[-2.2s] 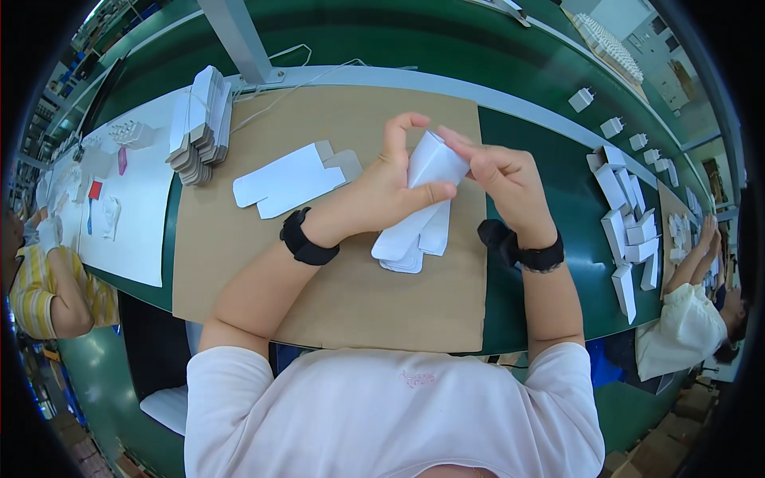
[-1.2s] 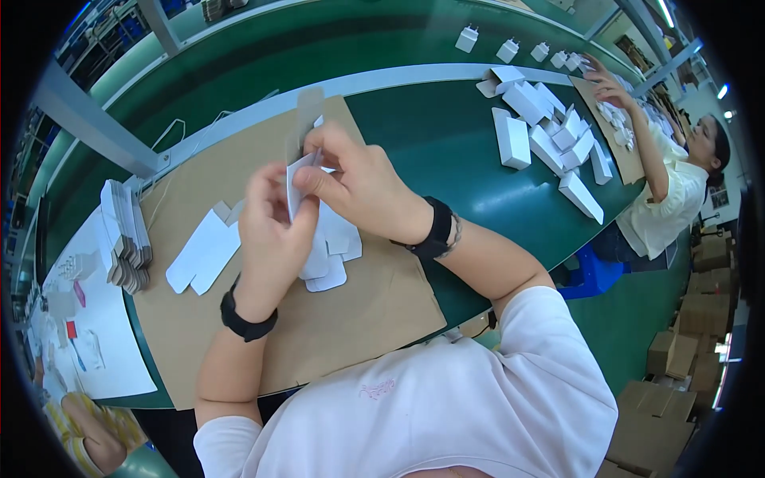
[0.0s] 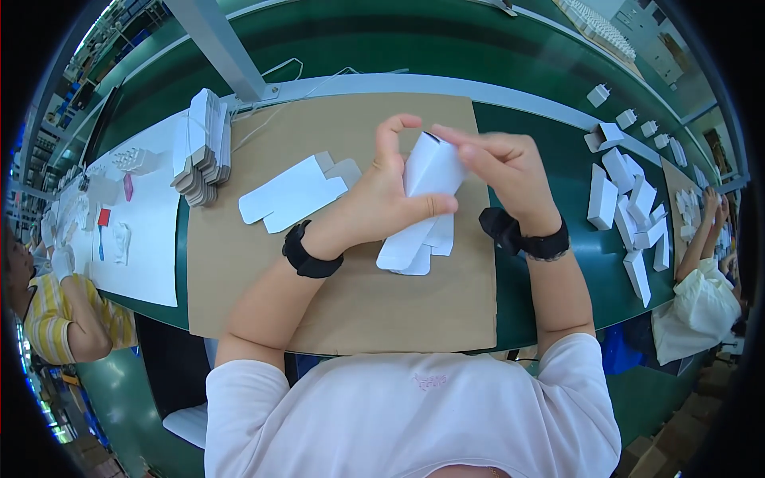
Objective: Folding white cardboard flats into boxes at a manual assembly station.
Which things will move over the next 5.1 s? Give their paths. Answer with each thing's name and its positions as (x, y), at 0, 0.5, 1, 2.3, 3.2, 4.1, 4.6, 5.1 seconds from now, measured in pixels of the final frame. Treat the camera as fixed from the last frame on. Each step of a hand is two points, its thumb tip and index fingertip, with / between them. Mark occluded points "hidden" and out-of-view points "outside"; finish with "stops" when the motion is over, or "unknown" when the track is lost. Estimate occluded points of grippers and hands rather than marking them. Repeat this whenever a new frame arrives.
white cardboard box: (427, 185) (603, 145) (598, 173) stops
white cardboard box: hidden (414, 207) (437, 161) (421, 186) (625, 195) hidden hidden hidden
white cardboard box: hidden hidden hidden hidden (424, 214) (448, 157) (430, 183) (433, 202)
left hand: (456, 203)/(414, 122) (420, 213)/(411, 155) (439, 190)/(433, 147) (448, 201)/(416, 118) (418, 214)/(412, 159) (448, 181)/(438, 158) (442, 164)/(419, 111) (442, 177)/(432, 131)
right hand: (461, 156)/(442, 136) (597, 136)/(602, 120) (443, 161)/(447, 125) (460, 142)/(442, 123) (463, 193)/(468, 161) (451, 162)/(452, 131) (448, 140)/(452, 131) (461, 159)/(461, 134)

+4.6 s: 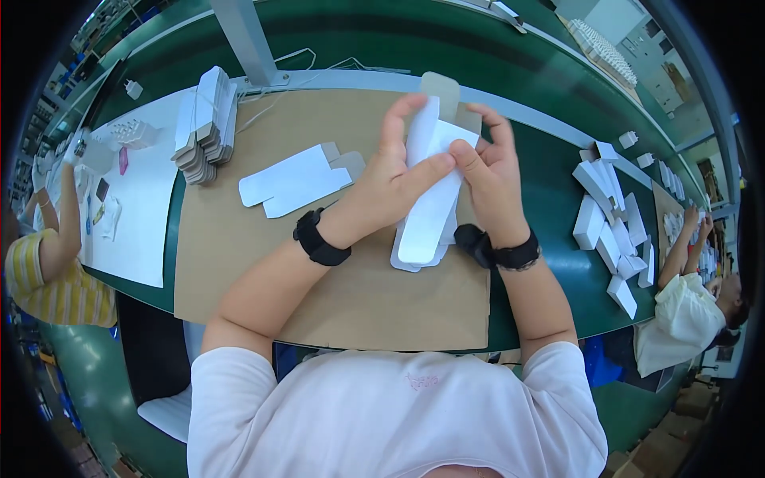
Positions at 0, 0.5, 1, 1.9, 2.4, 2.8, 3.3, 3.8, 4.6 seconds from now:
white cardboard box: (435, 179) (436, 198) (435, 199) (603, 180) (603, 180) (603, 180) (603, 180) (603, 180) hidden
white cardboard box: hidden hidden hidden (443, 201) (454, 166) (431, 161) (424, 185) (427, 185) (630, 167)
white cardboard box: hidden hidden hidden hidden hidden (375, 231) (375, 231) (375, 231) (435, 192)
left hand: (452, 161)/(432, 110) (450, 173)/(442, 130) (451, 185)/(438, 126) (442, 210)/(436, 166) (461, 176)/(440, 133) (460, 166)/(424, 104) (443, 149)/(422, 121) (453, 180)/(420, 121) (433, 206)/(418, 147)
right hand: (459, 139)/(462, 132) (470, 157)/(472, 135) (476, 161)/(463, 139) (451, 206)/(445, 173) (466, 159)/(466, 149) (458, 134)/(465, 115) (462, 129)/(450, 110) (464, 143)/(449, 124) (619, 154)/(625, 139)

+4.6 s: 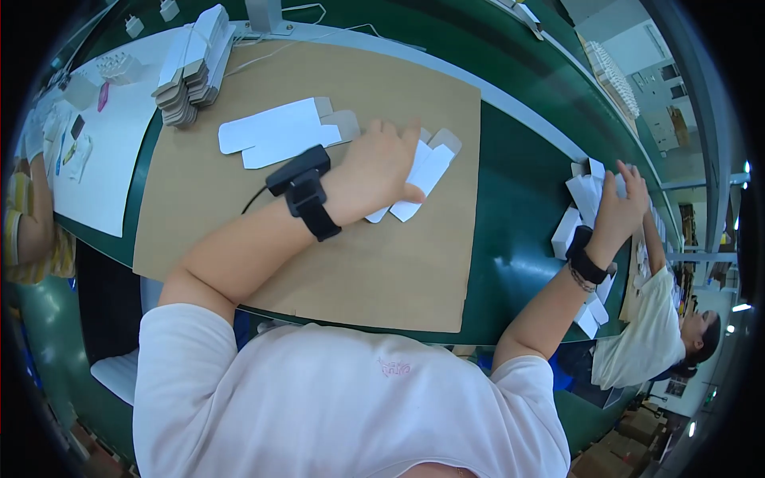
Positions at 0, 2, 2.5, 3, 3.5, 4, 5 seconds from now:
white cardboard box: (424, 171) (403, 174) (423, 176) (615, 175) (540, 158) stops
white cardboard box: (281, 131) (281, 131) (281, 131) (322, 138) (395, 151) (411, 154) (444, 135)
left hand: (417, 186)/(412, 123) (441, 146)/(432, 109) (458, 184)/(437, 108) (343, 142)/(350, 73) (376, 127)/(381, 97) (399, 119)/(370, 123) (446, 161)/(441, 84)
right hand: (612, 171)/(621, 158) (451, 135)/(440, 135) (477, 147)/(465, 125) (620, 175)/(632, 162) (427, 148)/(441, 103) (431, 133)/(446, 103) (447, 126)/(457, 104)

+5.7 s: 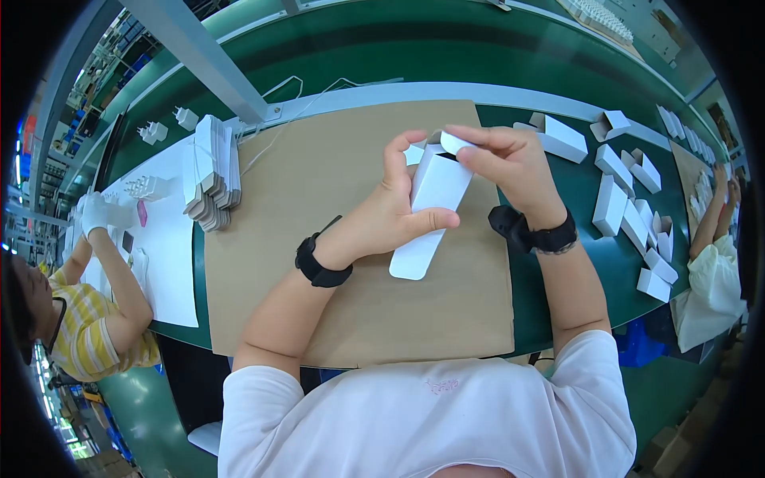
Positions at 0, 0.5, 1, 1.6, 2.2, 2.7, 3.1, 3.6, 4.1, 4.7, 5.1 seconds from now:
white cardboard box: (433, 201) (437, 202) (653, 170) hidden hidden hidden hidden hidden hidden hidden hidden
white cardboard box: (414, 155) (414, 155) (432, 160) (424, 191) (420, 209) (416, 204) (660, 142) hidden hidden hidden hidden
bundle of white cardboard flats: (212, 172) (212, 172) (212, 172) (212, 172) (212, 172) (212, 172) (212, 172) (212, 179) (291, 181) (421, 207) (416, 212)
thin white binding strap: hidden hidden hidden hidden hidden hidden hidden hidden (297, 134) (458, 157) (426, 147)
left hand: (458, 215)/(417, 135) (454, 196)/(412, 140) (423, 189)/(408, 142) (455, 191)/(421, 128) (452, 185)/(415, 140) (458, 193)/(412, 136) (203, 99)/(168, 97) (219, 161)/(216, 173) (315, 167)/(285, 140) (437, 201)/(391, 168) (419, 179)/(398, 172)
right hand: (465, 152)/(447, 135) (471, 178)/(455, 145) (473, 160)/(474, 126) (438, 185)/(448, 166) (459, 164)/(443, 139) (456, 176)/(438, 156) (660, 124)/(661, 106) (223, 161)/(240, 139) (336, 148)/(331, 85) (527, 125)/(523, 127) (463, 142)/(451, 122)

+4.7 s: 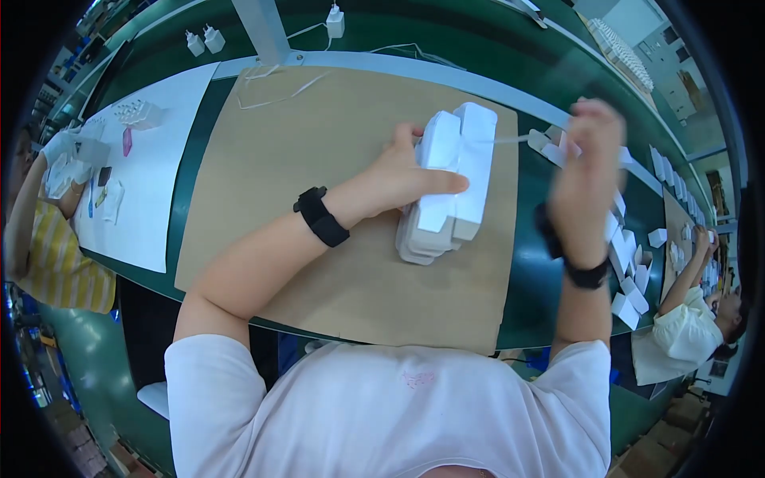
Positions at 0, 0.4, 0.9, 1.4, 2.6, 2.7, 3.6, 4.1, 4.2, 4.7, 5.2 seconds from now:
bundle of white cardboard flats: (448, 179) (449, 182) (451, 200) (424, 186) (442, 162) (450, 153) (478, 156) (459, 190) (449, 186) (441, 170) (445, 175)
thin white binding strap: (502, 140) (463, 125) (481, 125) (355, 263) (493, 58) stops
left hand: (462, 178)/(412, 138) (448, 153)/(427, 141) (461, 154)/(451, 150) (281, 239)/(292, 243) (450, 174)/(414, 137) (462, 160)/(420, 125) (491, 171)/(466, 112) (474, 169)/(424, 67) (463, 168)/(404, 84) (426, 148)/(392, 149) (435, 155)/(395, 158)
right hand: (571, 131)/(567, 132) (497, 130)/(493, 108) (469, 116)/(463, 108) (474, 135)/(464, 110) (449, 156)/(476, 113) (465, 141)/(483, 102) (500, 154)/(505, 92) (491, 167)/(426, 104) (473, 174)/(411, 114) (470, 160)/(480, 167) (465, 142)/(480, 148)

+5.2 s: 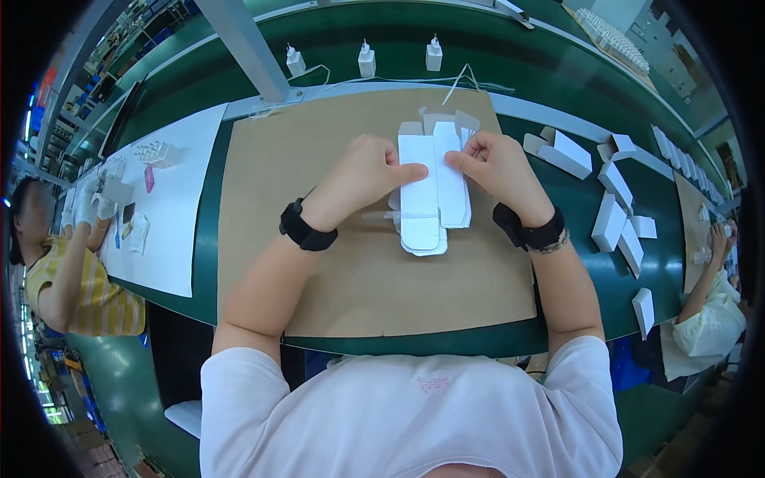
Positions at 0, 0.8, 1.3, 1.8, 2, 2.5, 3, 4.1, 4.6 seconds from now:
bundle of white cardboard flats: (435, 191) (441, 207) stops
white cardboard box: (433, 177) (443, 126) (453, 135) (441, 144) (429, 155) (428, 158) (425, 161) (424, 162) (422, 167)
left hand: (422, 174)/(386, 180) (442, 125)/(420, 128) (479, 147)/(433, 58) (463, 120)/(444, 74) (457, 130)/(438, 80) (460, 149)/(432, 89) (453, 150)/(435, 98) (452, 148)/(440, 89) (445, 166)/(429, 97)
right hand: (451, 157)/(468, 160) (455, 108)/(465, 70) (473, 129)/(489, 120) (483, 95)/(476, 84) (478, 118)/(466, 72) (482, 100)/(466, 81) (474, 106)/(457, 87) (477, 110)/(451, 82) (471, 121)/(454, 98)

